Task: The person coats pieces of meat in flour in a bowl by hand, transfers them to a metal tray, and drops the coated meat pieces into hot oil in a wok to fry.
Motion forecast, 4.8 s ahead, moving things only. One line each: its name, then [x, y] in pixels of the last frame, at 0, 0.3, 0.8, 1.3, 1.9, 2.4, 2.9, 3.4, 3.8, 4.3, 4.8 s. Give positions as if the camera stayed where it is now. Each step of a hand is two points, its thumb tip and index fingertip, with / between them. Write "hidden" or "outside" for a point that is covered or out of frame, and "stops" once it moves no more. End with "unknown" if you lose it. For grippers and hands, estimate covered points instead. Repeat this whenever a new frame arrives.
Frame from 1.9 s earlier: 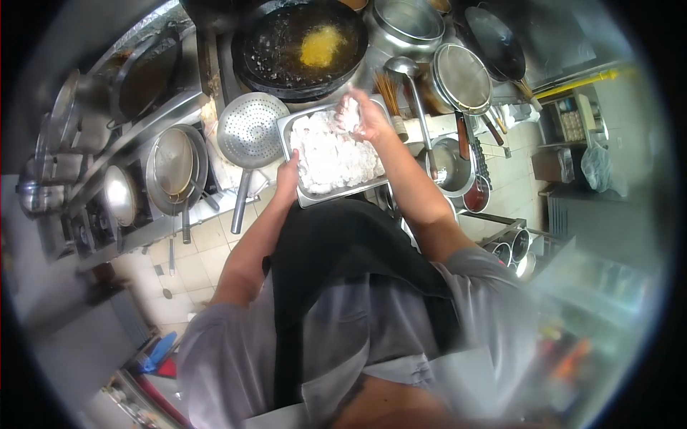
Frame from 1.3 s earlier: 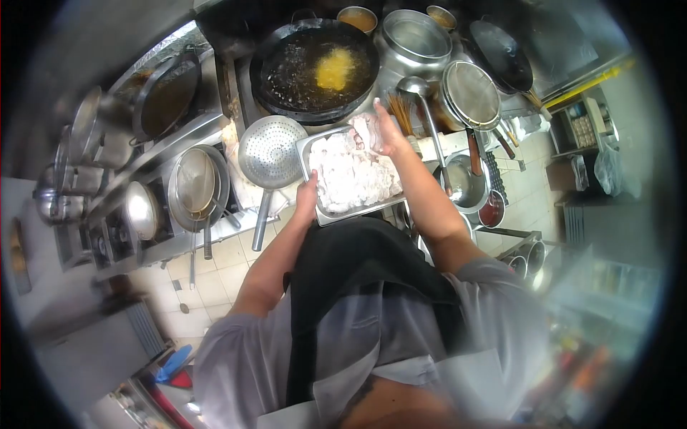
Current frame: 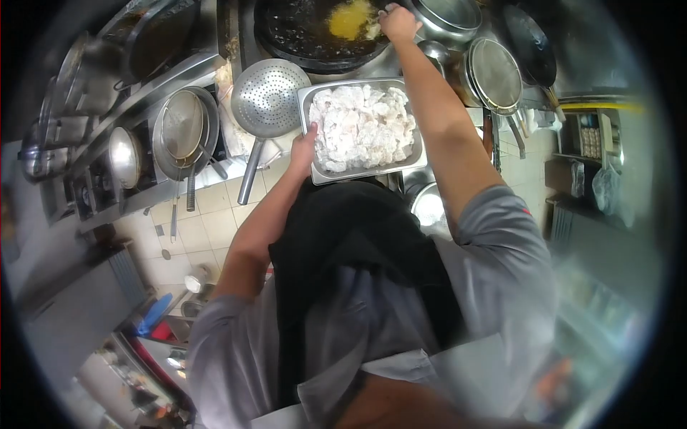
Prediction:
handful of floured meat pieces: hidden hidden [363, 105] [354, 99] [376, 113] [378, 82] [368, 31] [324, 40] hidden hidden hidden
right hand: [382, 16]/[387, 13] [354, 103]/[357, 97] [363, 117]/[363, 108] [364, 70]/[350, 80] [378, 85]/[364, 96] [375, 52]/[374, 64] [362, 12]/[362, 24] [325, 15]/[329, 8] [360, 120]/[372, 116] [388, 86]/[384, 82] [391, 98]/[390, 100]

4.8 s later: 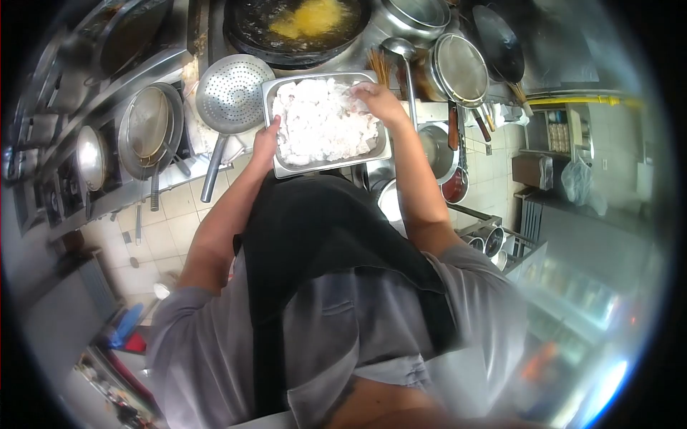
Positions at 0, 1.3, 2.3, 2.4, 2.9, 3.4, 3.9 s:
handful of floured meat pieces: [354, 99] [355, 119] [332, 17] [333, 27] hidden hidden hidden
handful of floured meat pieces: hidden hidden hidden hidden hidden [359, 115] [385, 107]
right hand: [355, 89]/[354, 93] [357, 112]/[352, 100] [327, 16]/[340, 29] [330, 27]/[340, 30] [357, 35]/[366, 38] [359, 123]/[365, 114] [389, 100]/[380, 95]

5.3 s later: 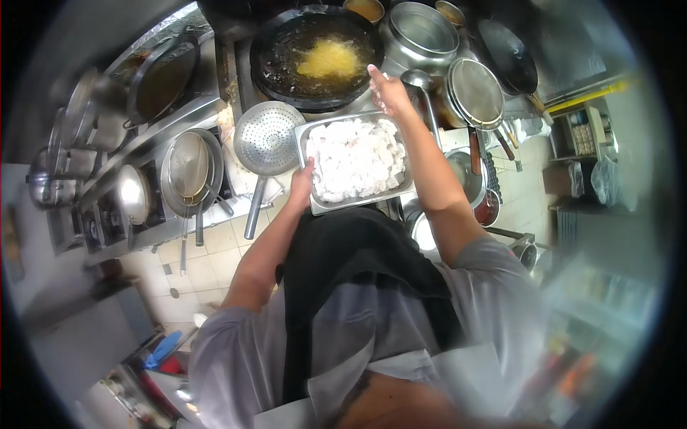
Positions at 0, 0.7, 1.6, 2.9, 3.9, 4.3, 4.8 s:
handful of floured meat pieces: [378, 94] [371, 59] hidden hidden hidden hidden hidden
handful of floured meat pieces: hidden hidden [375, 139] [351, 145] [364, 127] [364, 116] [366, 58]
right hand: [370, 69]/[375, 87] [372, 63]/[379, 62] [378, 145]/[377, 134] [357, 152]/[347, 136] [362, 104]/[365, 118] [363, 122]/[363, 117] [363, 61]/[368, 52]

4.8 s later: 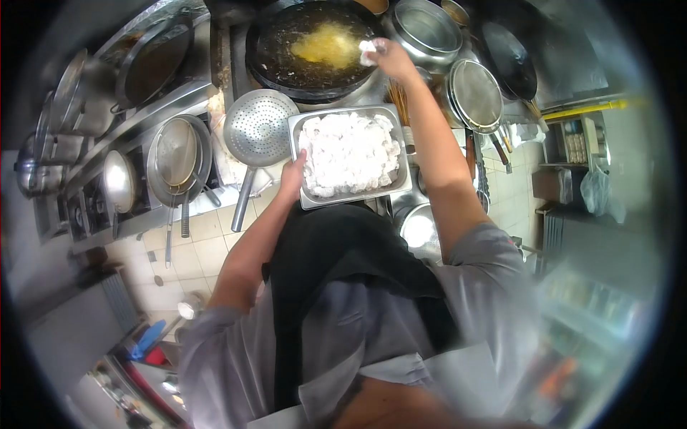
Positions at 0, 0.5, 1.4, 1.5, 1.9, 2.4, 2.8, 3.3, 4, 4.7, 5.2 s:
handful of floured meat pieces: [368, 51] [358, 20] hidden hidden hidden hidden hidden hidden hidden hidden hidden
handful of floured meat pieces: hidden hidden [329, 123] [335, 114] [344, 122] [331, 136] [350, 129] [326, 146] [355, 124] [354, 121] [341, 102]
right hand: [365, 54]/[371, 45] [364, 4]/[372, 5] [340, 120]/[331, 114] [340, 123]/[332, 114] [338, 98]/[336, 118] [325, 146]/[326, 134] [346, 140]/[351, 130] [326, 154]/[331, 144] [359, 109]/[349, 106] [356, 92]/[353, 112] [336, 106]/[333, 98]

